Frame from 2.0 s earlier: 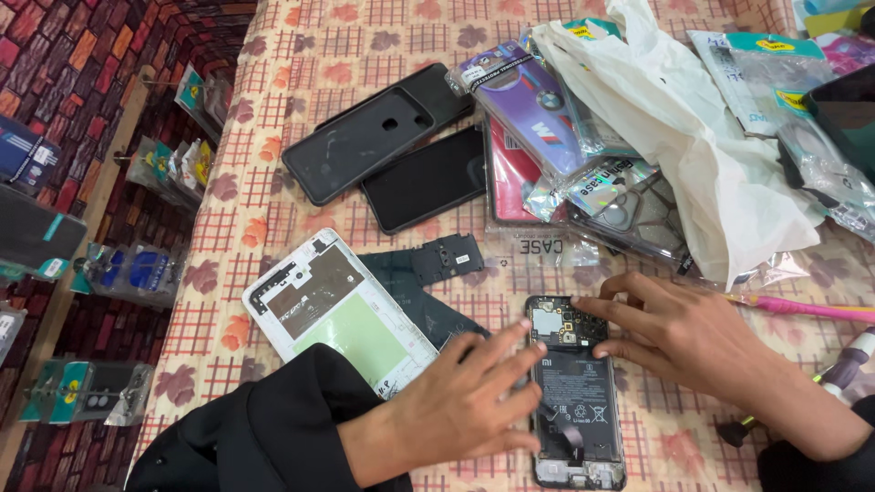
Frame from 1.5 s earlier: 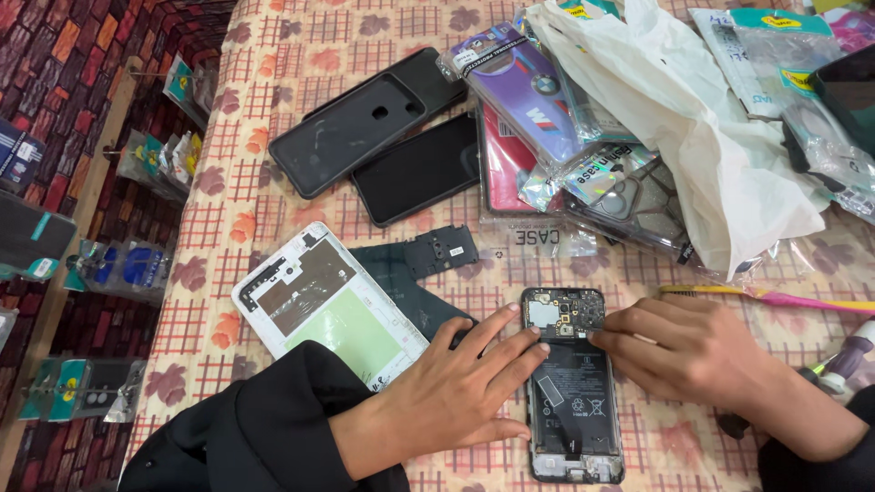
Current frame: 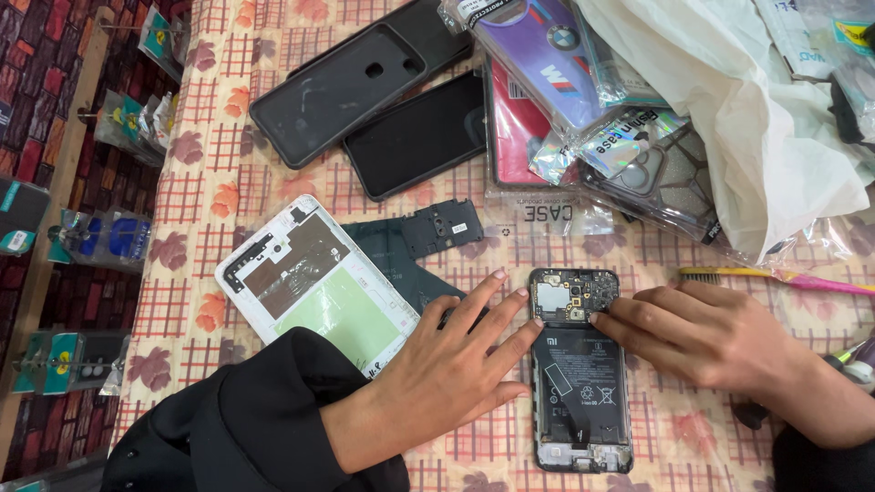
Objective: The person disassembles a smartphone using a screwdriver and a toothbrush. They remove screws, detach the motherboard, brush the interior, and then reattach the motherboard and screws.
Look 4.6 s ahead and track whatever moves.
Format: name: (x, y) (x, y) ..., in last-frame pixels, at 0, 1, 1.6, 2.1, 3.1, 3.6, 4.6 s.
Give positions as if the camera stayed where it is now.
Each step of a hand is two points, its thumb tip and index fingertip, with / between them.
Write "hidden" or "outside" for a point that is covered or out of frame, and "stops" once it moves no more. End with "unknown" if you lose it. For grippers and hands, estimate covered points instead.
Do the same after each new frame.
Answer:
left hand: (526, 400)/(531, 327) (527, 396)/(533, 319) (541, 340)/(538, 318) (545, 329)/(554, 315) (531, 329)/(545, 311) (515, 329)/(548, 313) (517, 331)/(545, 320)
right hand: (646, 334)/(601, 311) (628, 338)/(605, 315) (642, 329)/(603, 310) (638, 336)/(599, 310) (640, 338)/(600, 308) (640, 340)/(600, 309) (625, 372)/(566, 355)

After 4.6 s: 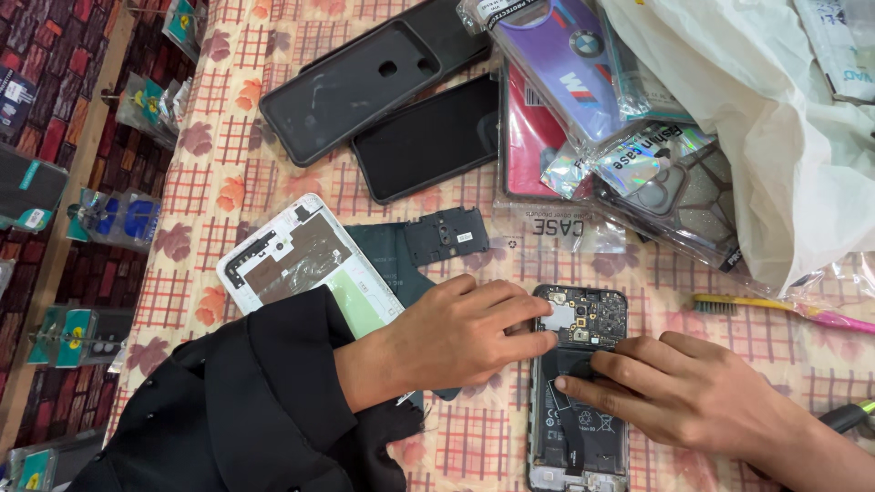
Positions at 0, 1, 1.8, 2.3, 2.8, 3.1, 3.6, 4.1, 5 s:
black plastic motherboard cover: (447, 235) (447, 235) (447, 235) (448, 236) (449, 236) (515, 273) (599, 316) (603, 318) (606, 324)
left hand: (515, 346)/(545, 337) (533, 350)/(549, 320) (526, 354)/(537, 336) (497, 281)/(498, 249) (448, 263)/(449, 215) (499, 314)/(495, 263) (574, 351)/(587, 301) (585, 345)/(591, 301) (503, 277)/(492, 273)
right hand: (626, 398)/(565, 375) (624, 396)/(574, 365) (628, 393)/(573, 367) (650, 360)/(602, 339) (646, 308)/(633, 285) (733, 295)/(718, 272) (729, 301)/(711, 275) (708, 311)/(706, 274) (715, 306)/(703, 270)

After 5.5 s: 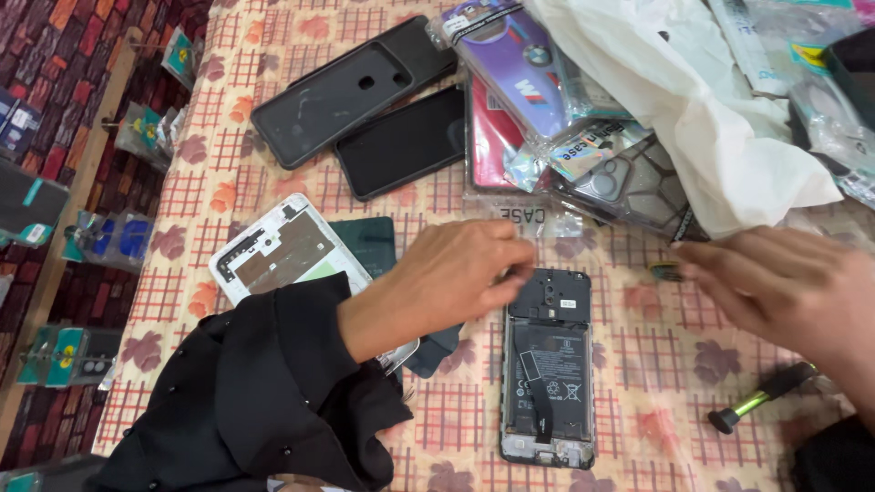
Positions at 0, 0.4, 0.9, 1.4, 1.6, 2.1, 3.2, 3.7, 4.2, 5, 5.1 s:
green and black screwdriver: (759, 396) (759, 396) (759, 396) (759, 396) (749, 409) (707, 332) (734, 301) (717, 277) (717, 277) (715, 278) (672, 263)
left hand: (509, 289)/(510, 278) (557, 294)/(562, 288) (556, 300)/(560, 289) (563, 297)/(564, 286) (565, 310)/(562, 294) (566, 293)/(562, 286) (561, 295)/(566, 283) (569, 292)/(565, 272) (564, 294)/(565, 271) (566, 290)/(563, 280) (564, 286)/(564, 279)
right hand: (687, 267)/(684, 255) (702, 266)/(697, 251) (701, 271)/(694, 258) (742, 392)/(704, 360) (772, 413)/(737, 382) (721, 365)/(706, 340) (740, 321)/(755, 278) (681, 333)/(770, 263) (685, 319)/(758, 255) (652, 308)/(688, 261) (631, 293)/(724, 247)

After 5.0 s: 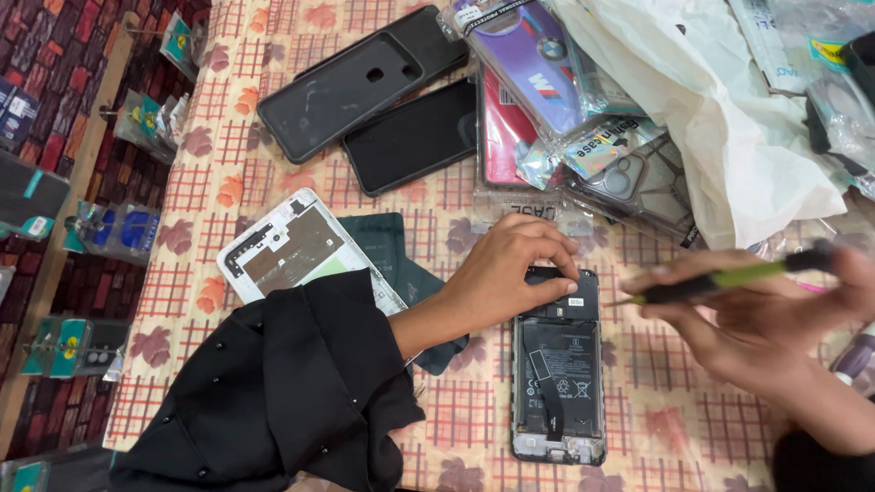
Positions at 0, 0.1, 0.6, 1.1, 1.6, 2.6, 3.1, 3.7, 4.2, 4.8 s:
green and black screwdriver: (727, 279) (683, 265) (674, 257) (664, 261) (650, 280) (651, 297) (657, 299) (658, 300) (659, 301) (632, 309)
right hand: (657, 304)/(695, 256) (636, 289)/(734, 243) (622, 275)/(722, 234) (618, 280)/(715, 243) (630, 302)/(643, 249) (698, 308)/(616, 305) (704, 311)/(616, 302) (703, 313)/(617, 305) (705, 310)/(616, 304) (634, 310)/(602, 296)

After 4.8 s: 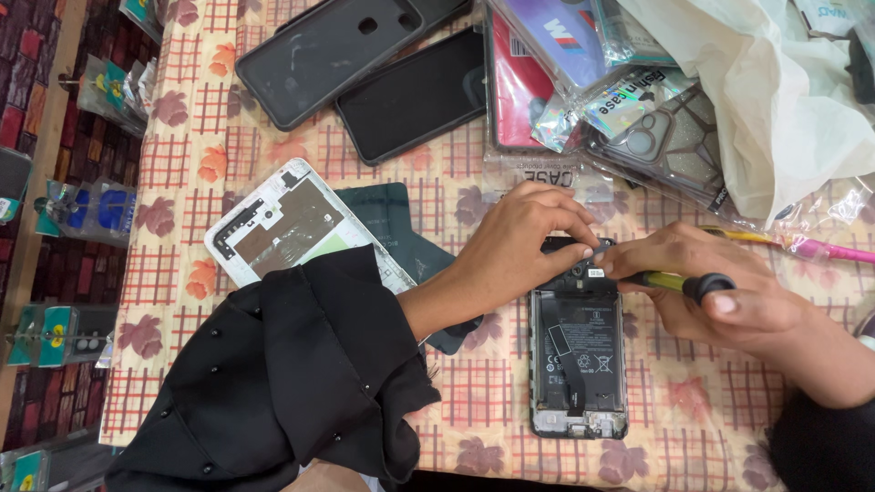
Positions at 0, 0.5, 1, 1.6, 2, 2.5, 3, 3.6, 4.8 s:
green and black screwdriver: (666, 282) (636, 282) (644, 269) (644, 272) (634, 281) (669, 301) (658, 281) (646, 267) (630, 310)
left hand: (587, 253)/(587, 246) (586, 253)/(587, 246) (587, 252)/(587, 242) (583, 259)/(588, 248) (546, 250)/(563, 225) (615, 391)/(625, 382) (648, 419)/(633, 398) (554, 309)/(548, 265) (550, 315)/(558, 256)
right hand: (667, 282)/(630, 268) (610, 299)/(643, 287) (625, 300)/(672, 270) (605, 292)/(685, 260) (614, 290)/(650, 278) (630, 304)/(674, 290) (620, 314)/(639, 288) (631, 295)/(680, 273) (628, 322)/(649, 325)

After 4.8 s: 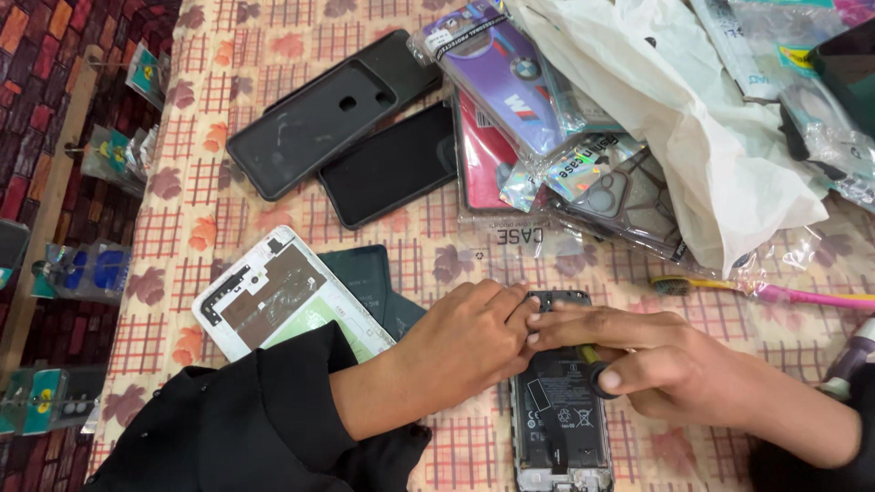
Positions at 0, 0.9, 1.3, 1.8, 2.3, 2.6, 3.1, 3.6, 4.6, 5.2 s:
green and black screwdriver: (591, 358) (623, 310) (626, 336) (651, 309) (680, 273) (666, 303) (612, 316) (638, 289) (630, 310) (622, 318)
left hand: (524, 364)/(529, 307) (524, 360)/(531, 311) (518, 359)/(532, 311) (520, 355)/(516, 312) (518, 337)/(534, 297) (520, 353)/(524, 319) (529, 355)/(519, 324) (524, 342)/(518, 325) (528, 345)/(522, 315) (521, 337)/(526, 309)
right hand: (594, 370)/(602, 373) (632, 330)/(604, 319) (617, 359)/(577, 330) (687, 308)/(636, 298) (643, 297)/(737, 244) (633, 316)/(705, 287) (585, 336)/(646, 300) (602, 322)/(677, 288) (597, 328)/(680, 303) (602, 339)/(678, 314)

